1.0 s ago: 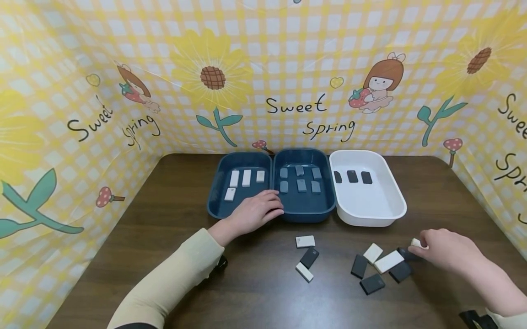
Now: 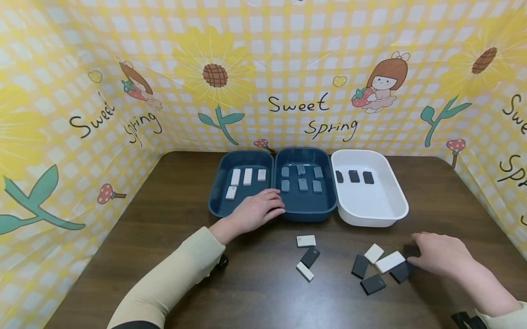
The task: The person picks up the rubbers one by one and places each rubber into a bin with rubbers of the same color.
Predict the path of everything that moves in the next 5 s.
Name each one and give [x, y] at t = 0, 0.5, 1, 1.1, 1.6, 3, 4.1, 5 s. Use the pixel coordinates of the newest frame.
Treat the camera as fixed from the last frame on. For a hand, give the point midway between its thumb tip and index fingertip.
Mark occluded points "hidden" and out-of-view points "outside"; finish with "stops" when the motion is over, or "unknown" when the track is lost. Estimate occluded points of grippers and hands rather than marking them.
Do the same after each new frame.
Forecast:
black rubber: [410, 257] [409, 253] [418, 244] [424, 239] [416, 204] [346, 189] stops
left hand: [276, 211] [276, 211] [276, 211] [277, 211] [297, 203] [332, 206] stops
right hand: [399, 252] [399, 254] [406, 245] [411, 241] [401, 207] [335, 190] [355, 186] [395, 274]

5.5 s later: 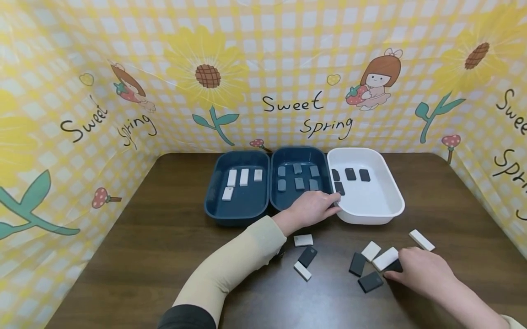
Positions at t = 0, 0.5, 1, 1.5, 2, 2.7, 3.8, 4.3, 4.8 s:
black rubber: [394, 267] [395, 267] [399, 265] [417, 240] [422, 204] [378, 183] [356, 190] stops
right hand: [384, 271] [384, 270] [389, 268] [402, 243] [408, 207] [365, 186] [346, 191] [343, 187] [343, 186]

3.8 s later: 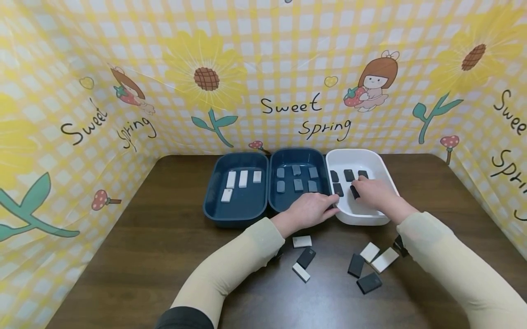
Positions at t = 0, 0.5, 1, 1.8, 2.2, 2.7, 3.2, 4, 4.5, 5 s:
black rubber: [356, 266] [356, 266] [356, 266] [356, 266] [356, 266] [356, 266] [355, 262] [355, 263] [364, 249] [379, 223]
right hand: [345, 192] [342, 189] [342, 187] [361, 188] [363, 217] [343, 258] [340, 265] [342, 264] [349, 249] [363, 224]

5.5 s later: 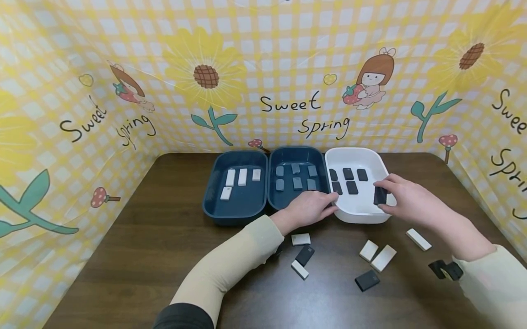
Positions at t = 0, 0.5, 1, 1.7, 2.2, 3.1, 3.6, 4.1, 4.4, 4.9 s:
black rubber: [380, 196] [373, 188] [366, 190] stops
right hand: [365, 198] [360, 190] [355, 191] [353, 187] [355, 187] [405, 218] [405, 243] [406, 241] [405, 240] [405, 231]

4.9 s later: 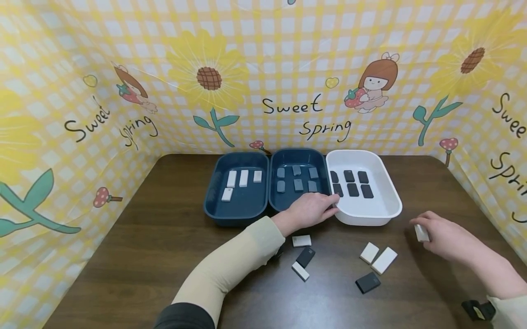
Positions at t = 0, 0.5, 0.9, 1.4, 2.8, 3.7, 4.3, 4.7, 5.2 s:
long white rubber: [422, 233] [417, 212] [394, 194] [351, 190] [268, 190] [242, 201] [241, 196] stops
left hand: [328, 207] [328, 207] [320, 203] [276, 196] [203, 183] stops
right hand: [406, 233] [401, 212] [377, 195] [339, 192] [256, 191] [232, 200] [232, 196] [232, 194] [229, 192]

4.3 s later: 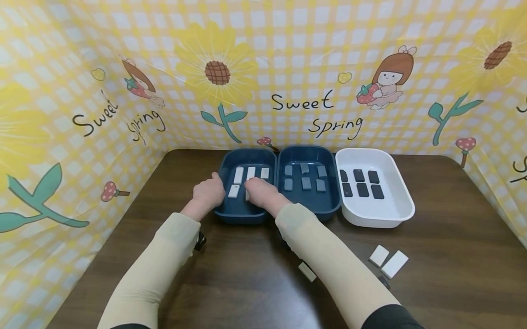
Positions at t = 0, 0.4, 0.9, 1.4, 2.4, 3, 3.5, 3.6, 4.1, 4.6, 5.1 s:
white rubber: [309, 241] [309, 241] [309, 241] [309, 241] [309, 241] hidden hidden hidden hidden hidden [273, 222]
right hand: [238, 193] [239, 192] [236, 189] [242, 198] [301, 232] [295, 245] [295, 245] [295, 245] [294, 242] [278, 236] [258, 219]

